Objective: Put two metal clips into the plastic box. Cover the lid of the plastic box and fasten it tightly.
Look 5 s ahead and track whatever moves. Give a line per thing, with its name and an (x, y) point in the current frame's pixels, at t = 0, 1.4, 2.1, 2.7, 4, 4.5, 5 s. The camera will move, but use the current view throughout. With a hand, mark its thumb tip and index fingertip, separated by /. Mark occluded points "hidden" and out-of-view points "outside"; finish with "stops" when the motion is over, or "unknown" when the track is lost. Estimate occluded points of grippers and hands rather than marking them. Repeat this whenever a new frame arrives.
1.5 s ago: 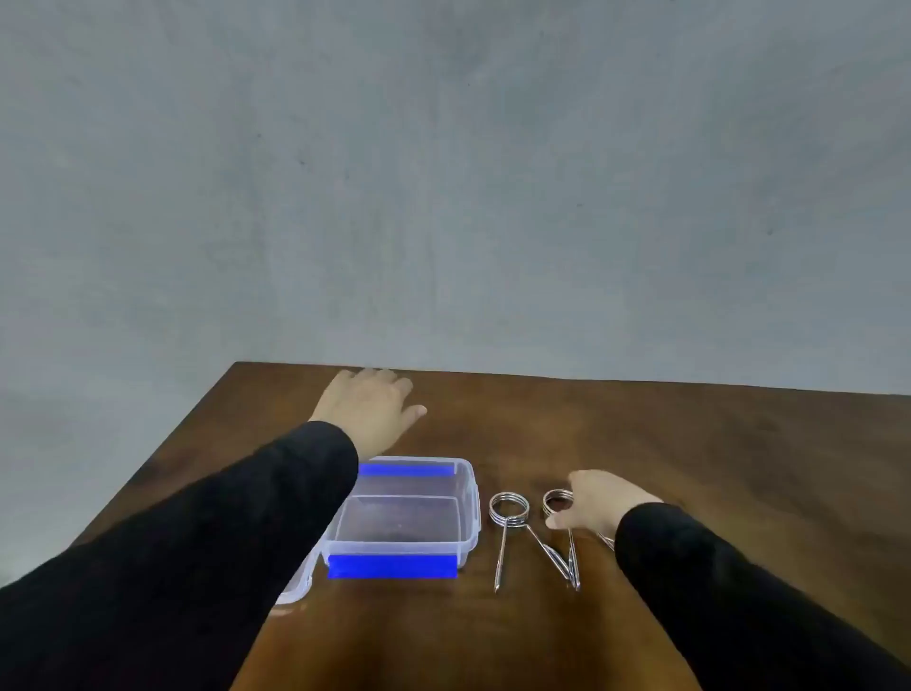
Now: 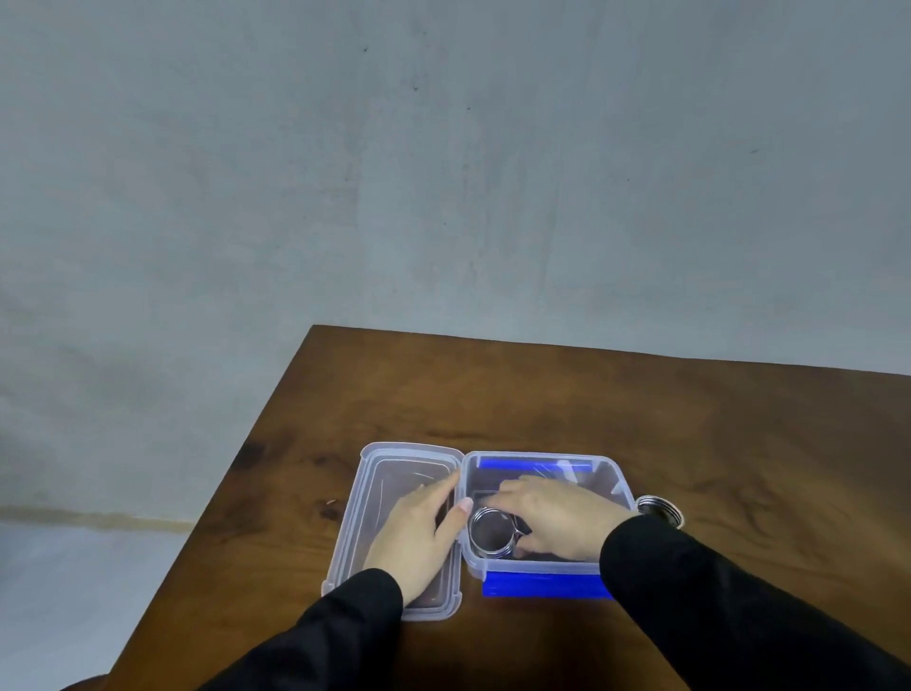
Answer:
metal spring clip: (662, 517) (674, 516) (534, 506) (512, 523) stops
clear plastic lid: (397, 524) (397, 524) (397, 524) (397, 524) (394, 495) (458, 405) (543, 497)
left hand: (467, 494)/(463, 463) (469, 494)/(478, 472) (469, 493)/(468, 462) (468, 493)/(468, 461) (431, 576)/(416, 590) (414, 398)/(421, 411) (477, 461)/(479, 454)
right hand: (513, 541)/(479, 505) (669, 524)/(674, 498) (545, 523)/(520, 475) (522, 532)/(497, 495) (610, 491)/(613, 453) (627, 456)/(638, 414) (625, 479)/(618, 480)

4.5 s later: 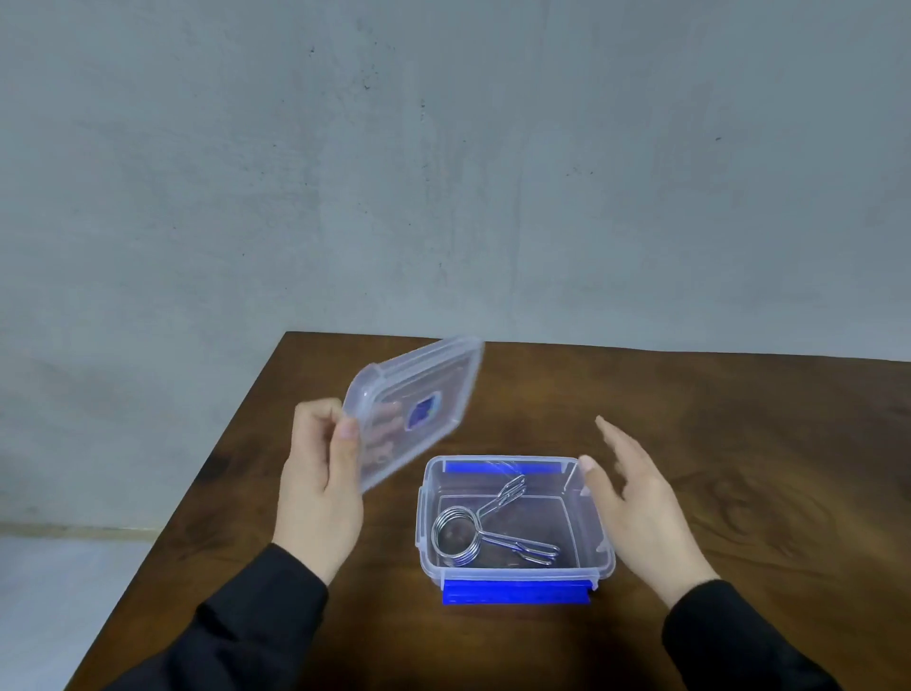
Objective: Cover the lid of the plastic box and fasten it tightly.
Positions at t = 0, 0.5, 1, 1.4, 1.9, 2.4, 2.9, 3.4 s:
clear plastic lid: (416, 410) (513, 498) (512, 511) stops
left hand: (348, 408)/(359, 421) (433, 468)/(436, 459) (442, 487)/(436, 472) (464, 452)/(446, 428) (459, 452)/(463, 451) (472, 589)/(466, 528) (468, 604)/(459, 546) (452, 561)/(460, 547)
right hand: (583, 457)/(599, 413) (587, 481)/(582, 481) (580, 489)/(582, 495) (555, 450)/(552, 474) (558, 450)/(556, 461) (571, 603)/(566, 544) (566, 610)/(565, 548) (581, 575)/(565, 551)

